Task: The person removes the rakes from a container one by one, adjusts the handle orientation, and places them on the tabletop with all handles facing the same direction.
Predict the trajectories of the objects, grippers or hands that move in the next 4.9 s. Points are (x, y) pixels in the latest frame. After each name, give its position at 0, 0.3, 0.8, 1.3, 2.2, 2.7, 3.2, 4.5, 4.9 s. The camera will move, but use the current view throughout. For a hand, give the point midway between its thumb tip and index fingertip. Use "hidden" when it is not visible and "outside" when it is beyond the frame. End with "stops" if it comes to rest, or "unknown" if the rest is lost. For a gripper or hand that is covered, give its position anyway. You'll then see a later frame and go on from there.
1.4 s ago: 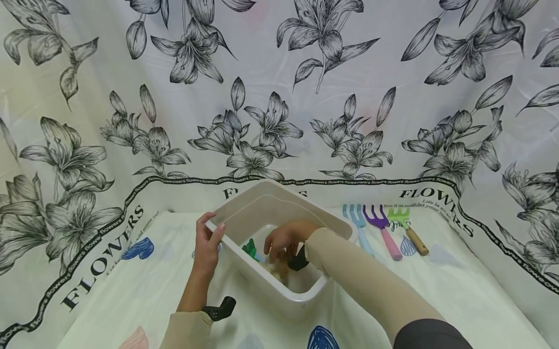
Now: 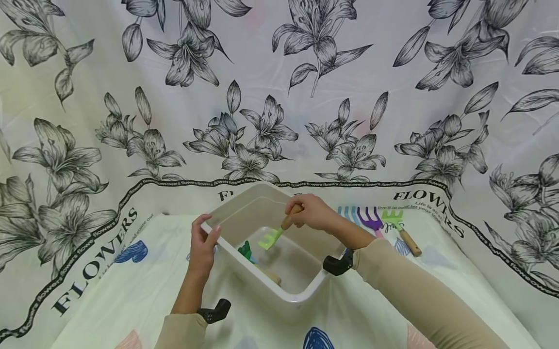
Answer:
light green rake with wooden handle: (282, 228) (294, 220) (312, 204) (342, 186) (391, 206) (420, 226) (436, 239) (426, 231) (422, 227)
right hand: (281, 218) (294, 209) (327, 186) (361, 180) (404, 204) (427, 226) (447, 244) (446, 245) (428, 225)

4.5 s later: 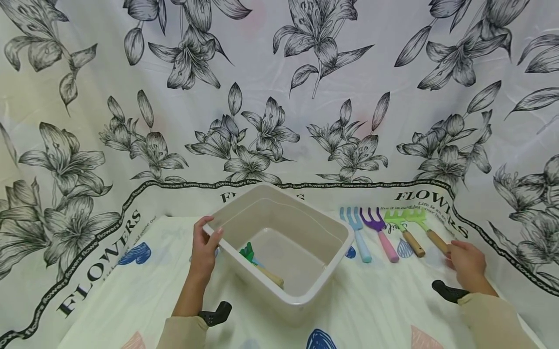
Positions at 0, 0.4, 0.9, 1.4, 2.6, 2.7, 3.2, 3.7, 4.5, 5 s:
dark green rake with wooden handle: (261, 267) (261, 267) (261, 267) (261, 267) (261, 267) (261, 267) (261, 267) (261, 260) (259, 250) (255, 234)
right hand: (450, 245) (431, 226) (395, 197) (337, 178) (233, 215) (233, 222) (242, 269) (247, 278) (246, 237) (257, 215)

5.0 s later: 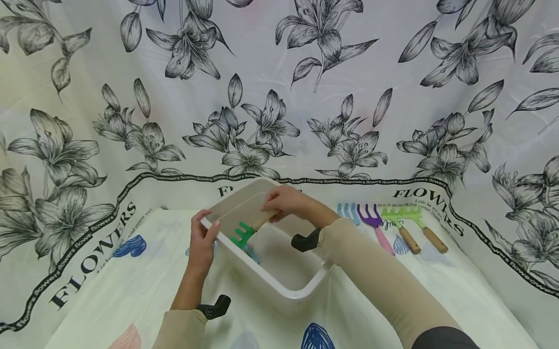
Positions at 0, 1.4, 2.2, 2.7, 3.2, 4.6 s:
dark green rake with wooden handle: (253, 229) (347, 186) (382, 241) (389, 266) (384, 281) (375, 275)
right hand: (256, 210) (365, 184) (388, 233) (396, 264) (391, 300) (371, 265)

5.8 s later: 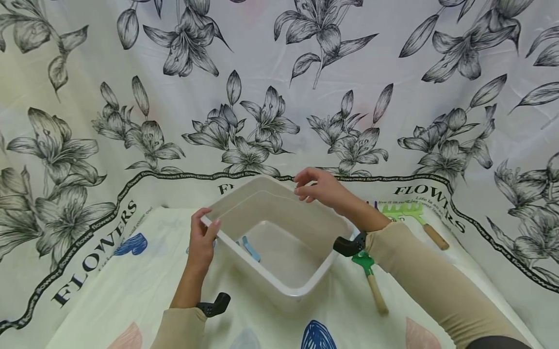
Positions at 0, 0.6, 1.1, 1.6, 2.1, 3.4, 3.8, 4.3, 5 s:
light blue plastic rake: (254, 255) (254, 255) (254, 255) (254, 255) (260, 249) (266, 237) (261, 236) (260, 228) (282, 203)
right hand: (289, 187) (243, 203) (240, 248) (246, 276) (254, 268) (260, 242) (254, 242) (251, 232) (274, 213)

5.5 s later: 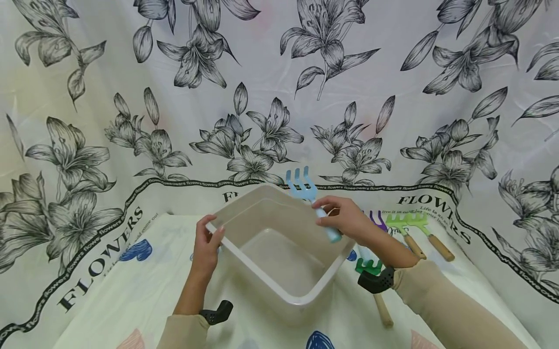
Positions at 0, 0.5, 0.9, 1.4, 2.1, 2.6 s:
light blue plastic rake: (314, 205) (349, 213) (371, 230) (392, 263) (412, 288) (416, 304)
right hand: (309, 215) (342, 224) (362, 240) (383, 273) (404, 302) (408, 316)

